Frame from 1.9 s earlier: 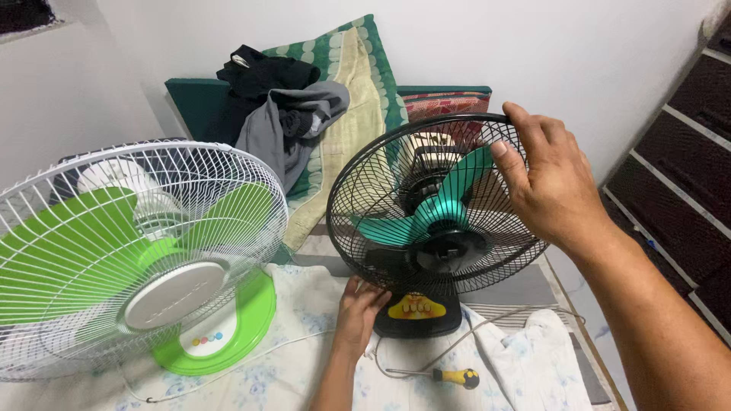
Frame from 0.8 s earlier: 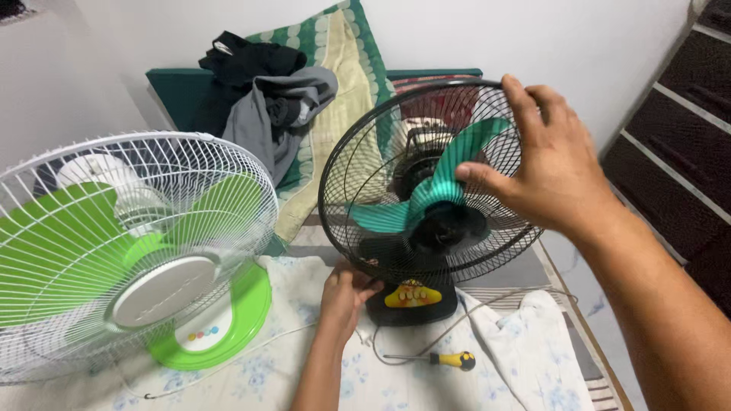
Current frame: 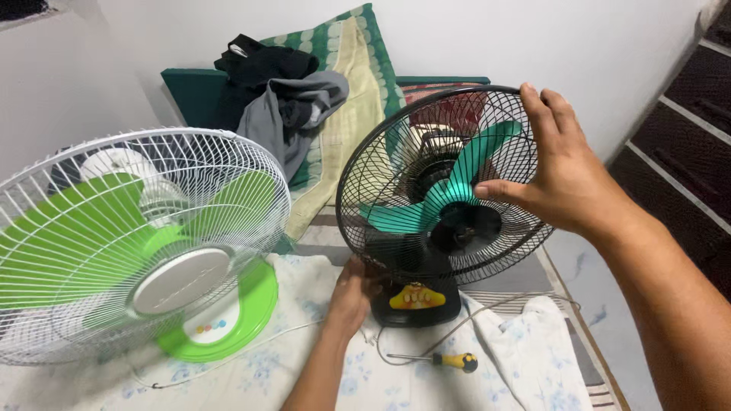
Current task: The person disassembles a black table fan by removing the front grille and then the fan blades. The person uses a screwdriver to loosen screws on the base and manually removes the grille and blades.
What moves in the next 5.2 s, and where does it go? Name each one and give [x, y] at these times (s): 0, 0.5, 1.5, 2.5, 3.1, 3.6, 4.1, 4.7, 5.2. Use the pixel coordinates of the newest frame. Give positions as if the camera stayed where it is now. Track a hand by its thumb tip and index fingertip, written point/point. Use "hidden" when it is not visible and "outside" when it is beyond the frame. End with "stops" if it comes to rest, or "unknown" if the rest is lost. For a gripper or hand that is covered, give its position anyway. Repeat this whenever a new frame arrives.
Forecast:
black table fan: [427, 205] [434, 206] [432, 208] [433, 213] [439, 214] [437, 216] [437, 224] stops
black wire front grille: [458, 210] [465, 208] [459, 212] [452, 220] [460, 221] [456, 221] [453, 225] [442, 227] [445, 227]
left hand: [355, 256]/[372, 251] [355, 243]/[382, 230] [370, 239]/[356, 243] [398, 241]/[342, 227] [395, 233]/[355, 217] [424, 214]/[372, 164] [433, 198]/[397, 145] [420, 195]/[369, 140] [428, 207]/[373, 151]
right hand: [475, 193]/[526, 87] [509, 134]/[544, 88] [494, 101]/[503, 88] [449, 102]/[463, 106] [437, 121]/[465, 117] [430, 117]/[443, 106] [402, 122]/[426, 102] [394, 115]/[424, 105] [396, 117]/[423, 104]

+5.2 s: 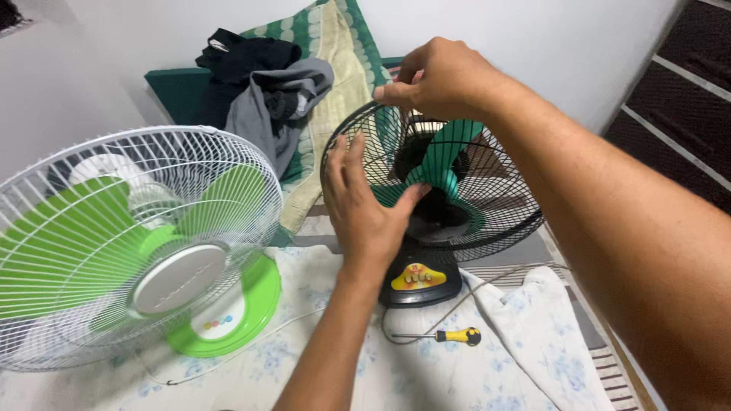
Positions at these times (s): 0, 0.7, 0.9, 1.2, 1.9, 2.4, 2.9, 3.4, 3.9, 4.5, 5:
black table fan: [425, 203] [428, 205] [425, 202] [425, 204] [425, 204] [431, 203] [423, 200] [415, 198] [413, 195] [420, 195] [430, 190]
black wire front grille: [439, 205] [442, 208] [439, 208] [443, 207] [446, 209] [457, 211] [447, 210] [434, 201] [428, 197] [450, 196] [469, 184]
teal three-blade fan propeller: [432, 183] [436, 190] [434, 188] [434, 188] [430, 189] [439, 188] [434, 184] [432, 181] [438, 178] [445, 177] [458, 166]
black blade cap nut: hidden hidden hidden hidden hidden hidden [437, 196] [436, 192] [442, 190] [451, 186] [464, 173]
left hand: [420, 187]/[359, 135] [346, 217]/[333, 207] [343, 238]/[347, 228] [348, 239]/[364, 232] [374, 231]/[388, 216] [391, 229]/[400, 208] [393, 258]/[391, 243] [395, 256]/[395, 249] [388, 249]/[394, 245] [398, 264]/[397, 258] [403, 263]/[404, 256]
right hand: [381, 99]/[408, 84] [389, 103]/[414, 94] [384, 104]/[409, 95] [383, 102]/[404, 94] [390, 100]/[401, 89] [400, 96]/[406, 84] [474, 294]/[462, 294] [430, 267]/[422, 257] [425, 266]/[429, 262] [407, 273]/[444, 263] [416, 268]/[437, 267]

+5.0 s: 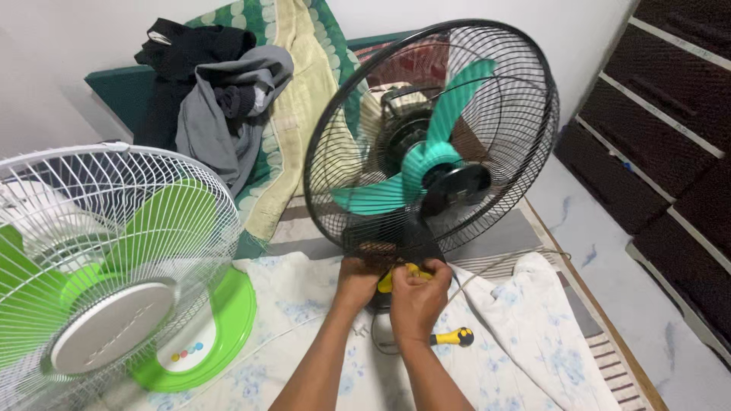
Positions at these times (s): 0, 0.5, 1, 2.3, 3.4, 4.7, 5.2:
black wire front grille: [450, 171] [434, 172] [437, 187] [426, 226] [388, 254] [300, 257] [312, 255]
teal three-blade fan propeller: [432, 167] [417, 164] [409, 164] [409, 164] [409, 164] [398, 174] [409, 172]
black blade cap nut: [439, 176] [423, 173] [411, 174] [411, 174] [411, 174] [400, 184] [414, 181]
left hand: [388, 261]/[389, 253] [385, 257]/[387, 256] [381, 232]/[375, 232] [303, 203]/[313, 205] [266, 260]/[287, 255] [260, 303]/[219, 295] [286, 289]/[236, 289]
right hand: [401, 267]/[424, 263] [398, 264]/[405, 265] [405, 284]/[413, 285] [526, 253]/[537, 244] [473, 216]/[472, 171] [394, 190]/[418, 141] [404, 191]/[425, 144]

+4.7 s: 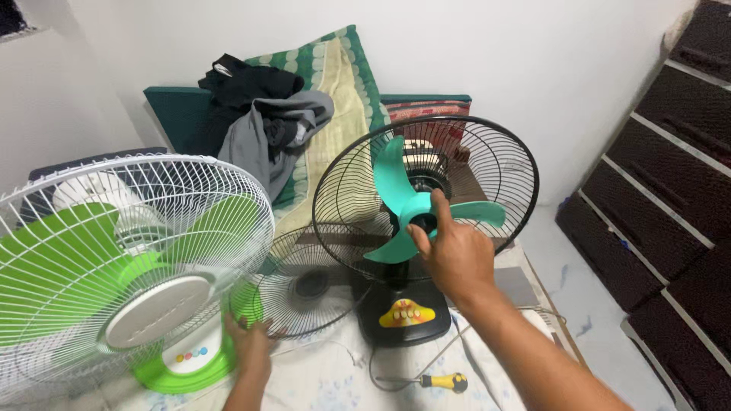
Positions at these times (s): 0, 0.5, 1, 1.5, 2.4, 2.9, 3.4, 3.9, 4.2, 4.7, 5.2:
teal three-blade fan propeller: [419, 217] [429, 217] [427, 219] [449, 224] [443, 215] [447, 216] [443, 219] [448, 218] [446, 220] stops
black blade cap nut: [421, 225] [433, 224] [430, 228] [455, 235] [446, 230] [454, 227] [449, 229] stops
left hand: [262, 321]/[223, 306] [289, 311]/[241, 302] [333, 267]/[322, 248] [354, 233]/[347, 227] [434, 234]/[429, 192] [433, 243]/[426, 191] [427, 243]/[428, 192] [433, 244]/[431, 191] [431, 243]/[429, 192] [428, 242]/[426, 190] [424, 243]/[421, 189]
right hand: [410, 231]/[437, 191] [419, 233]/[442, 195] [419, 234]/[436, 192] [444, 245]/[441, 200] [437, 242]/[458, 223] [444, 227]/[457, 236] [442, 225]/[450, 239] [454, 225]/[456, 236] [450, 230]/[451, 243] [445, 232]/[454, 238] [442, 232]/[450, 240]

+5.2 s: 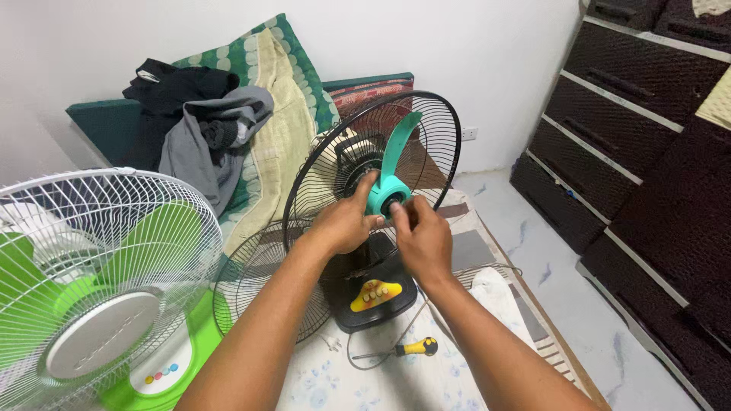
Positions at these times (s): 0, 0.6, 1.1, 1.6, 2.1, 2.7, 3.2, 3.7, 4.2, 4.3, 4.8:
left hand: [381, 221]/[371, 170] [383, 222]/[372, 171] [386, 222]/[374, 171] [386, 222]/[376, 173] [377, 225]/[367, 174] [374, 221]/[366, 186] stops
right hand: [395, 208]/[405, 214] [395, 212]/[408, 212] [399, 213]/[409, 213] [400, 209]/[410, 219] [391, 215]/[410, 211] [380, 220]/[396, 212] [396, 226]/[404, 212] [385, 222]/[400, 215] [388, 211]/[400, 225] stops

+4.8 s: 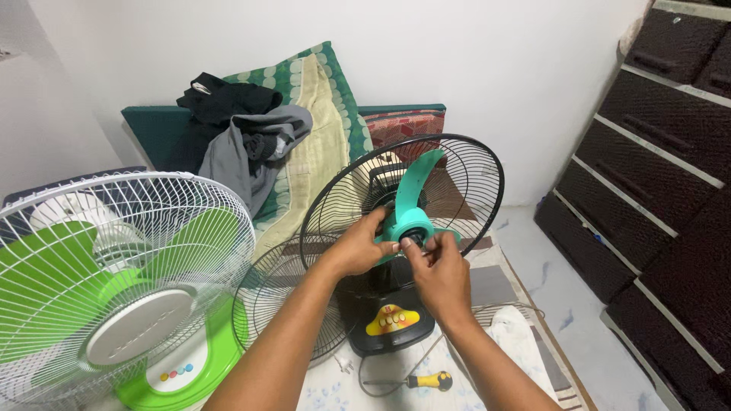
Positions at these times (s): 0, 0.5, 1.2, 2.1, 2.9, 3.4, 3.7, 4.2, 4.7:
black blade cap nut: [413, 239] [416, 242] [414, 237] [413, 239] [415, 241] [417, 244] [441, 238] [443, 234] hidden
left hand: [398, 249]/[393, 210] [402, 251]/[394, 207] [400, 246]/[390, 206] [398, 249]/[389, 205] [399, 249]/[389, 206] [401, 249]/[390, 208] [400, 248]/[389, 208] [412, 239]/[388, 212] [404, 247]/[383, 210]
right hand: [411, 239]/[426, 255] [421, 237]/[411, 256] [419, 265]/[422, 254] [417, 239]/[420, 261] [410, 242]/[423, 245] [409, 248]/[427, 248] [444, 246]/[447, 229] [423, 244]/[428, 209] [413, 245]/[424, 219]

